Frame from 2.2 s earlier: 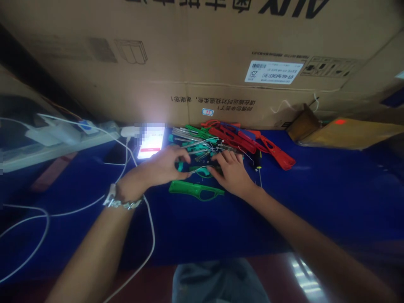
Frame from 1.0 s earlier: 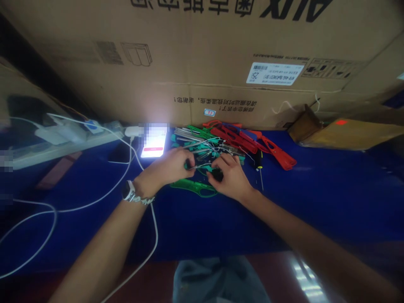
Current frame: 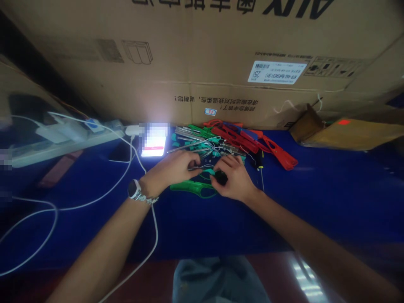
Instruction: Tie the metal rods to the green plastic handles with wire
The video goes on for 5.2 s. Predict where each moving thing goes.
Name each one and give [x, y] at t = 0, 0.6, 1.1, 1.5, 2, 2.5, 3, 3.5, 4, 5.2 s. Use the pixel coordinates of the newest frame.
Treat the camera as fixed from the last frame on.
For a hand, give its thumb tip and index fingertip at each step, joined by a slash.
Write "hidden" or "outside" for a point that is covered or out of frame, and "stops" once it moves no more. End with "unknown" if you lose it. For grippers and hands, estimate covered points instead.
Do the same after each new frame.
green handle half with wired inner parts: [207, 172] [208, 171] [208, 173] [208, 173] [208, 173] [206, 174] [210, 174] [211, 174] [211, 173] [215, 174]
right hand: [213, 176]/[216, 174] [212, 176]/[216, 178] [212, 176]/[215, 177] [211, 175]/[216, 177] [212, 175]/[216, 176] [212, 175]/[217, 177] [212, 175]/[215, 177] [211, 175]/[216, 177] [212, 175]/[216, 177] [225, 181]/[213, 171]

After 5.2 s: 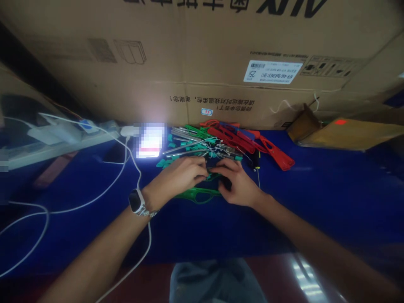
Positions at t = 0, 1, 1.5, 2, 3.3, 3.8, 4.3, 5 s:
green handle half with wired inner parts: [211, 175] [214, 172] [215, 173] [218, 172] [212, 171] [201, 169] [198, 166] [195, 169]
left hand: [204, 177]/[205, 182] [205, 176]/[209, 179] [208, 175]/[209, 181] [207, 174]/[210, 180] [205, 166]/[211, 163] [193, 164]/[194, 161] [187, 167]/[192, 167] [184, 167]/[189, 170]
right hand: [221, 182]/[210, 172] [223, 176]/[219, 179] [224, 176]/[220, 178] [226, 176]/[224, 171] [218, 180]/[215, 164] [204, 199]/[205, 189] [197, 170]/[196, 164] [195, 173]/[191, 167]

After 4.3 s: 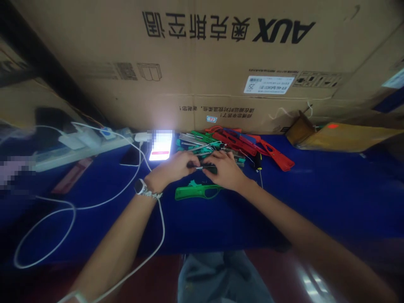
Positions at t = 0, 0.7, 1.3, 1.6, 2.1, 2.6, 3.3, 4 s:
green handle half with wired inner parts: [205, 167] [202, 170] [201, 170] [202, 170] [201, 166] [201, 165] [202, 167] [212, 172]
green plastic handle cover: [199, 191] [199, 191] [199, 191] [199, 191] [199, 191] [199, 191] [199, 192] [215, 175]
left hand: [194, 169]/[199, 168] [191, 169]/[196, 172] [195, 173]/[200, 169] [198, 171]/[200, 170] [194, 169]/[195, 169] [192, 168]/[196, 170] [196, 164]/[199, 163] [221, 187]/[221, 177]
right hand: [204, 171]/[203, 166] [202, 174]/[198, 169] [202, 172]/[198, 172] [202, 171]/[198, 172] [201, 170]/[196, 171] [201, 170]/[196, 171] [209, 199]/[207, 189] [226, 183]/[222, 182]

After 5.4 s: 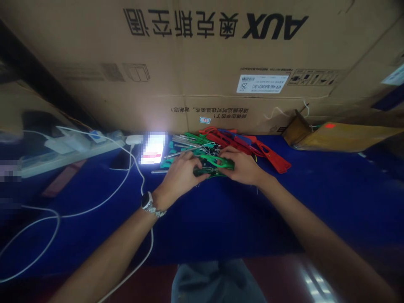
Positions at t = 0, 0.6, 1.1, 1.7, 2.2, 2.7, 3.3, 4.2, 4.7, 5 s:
green plastic handle cover: [213, 162] [215, 166] [216, 166] [216, 168] [219, 162] [222, 161] [221, 169] [220, 170] [220, 172] [223, 166]
left hand: [207, 175]/[201, 171] [206, 175]/[206, 172] [207, 175]/[210, 174] [209, 175]/[211, 177] [206, 172]/[210, 175] [204, 172]/[207, 169] [206, 171]/[208, 173] [208, 171]/[206, 175] [207, 171]/[201, 174] [207, 172]/[209, 174]
right hand: [219, 170]/[218, 165] [220, 172]/[217, 167] [218, 175]/[217, 169] [220, 177]/[219, 175] [220, 172]/[217, 167] [227, 170]/[223, 165] [227, 177]/[221, 169] [227, 177]/[218, 171] [227, 178]/[219, 173] [222, 175]/[221, 167]

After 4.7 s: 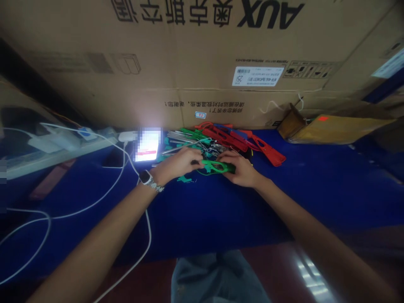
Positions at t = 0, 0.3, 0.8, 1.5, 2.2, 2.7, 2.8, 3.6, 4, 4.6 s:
green plastic handle cover: [217, 167] [220, 161] [218, 163] [219, 164] [209, 170] [207, 172] [207, 172] [207, 170] [206, 166] [206, 171]
metal rod with teal base and wires: hidden hidden hidden [195, 168] [183, 170] hidden hidden hidden hidden hidden
left hand: [204, 166]/[198, 170] [204, 167]/[205, 169] [205, 169]/[208, 168] [205, 172]/[205, 169] [190, 175]/[195, 165] [194, 172]/[198, 169] [196, 171]/[199, 168] [201, 172]/[203, 169] [199, 169]/[202, 166] [203, 169]/[205, 172]
right hand: [224, 172]/[215, 167] [219, 169]/[217, 162] [220, 171]/[217, 164] [220, 174]/[219, 161] [210, 179]/[205, 166] [207, 181]/[202, 167] [207, 181]/[202, 167] [210, 178]/[209, 168] [209, 173]/[212, 170] [204, 177]/[209, 174]

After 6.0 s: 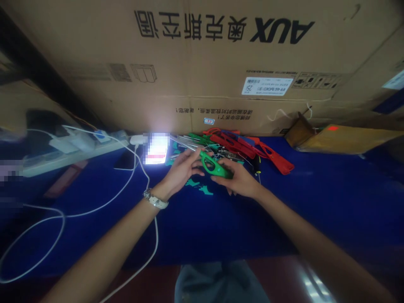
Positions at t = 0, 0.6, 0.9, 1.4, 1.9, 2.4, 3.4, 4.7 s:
green plastic handle cover: [215, 166] [215, 163] [213, 160] [213, 155] [211, 183] stops
metal rod with teal base and wires: [187, 146] [187, 152] [184, 153] [180, 153] [180, 150] [179, 149] [183, 155] [185, 155]
left hand: [203, 151]/[204, 155] [207, 161]/[207, 160] [201, 161]/[203, 162] [197, 155]/[202, 158] [198, 153]/[200, 155] [198, 150]/[193, 165] [211, 163]/[205, 172] [211, 169]/[208, 171]
right hand: [211, 179]/[214, 169] [214, 174]/[212, 174] [220, 164]/[223, 173] [223, 158]/[219, 151] [213, 174]/[213, 164] [214, 169]/[215, 160] [213, 174]/[212, 162] [215, 174]/[214, 163]

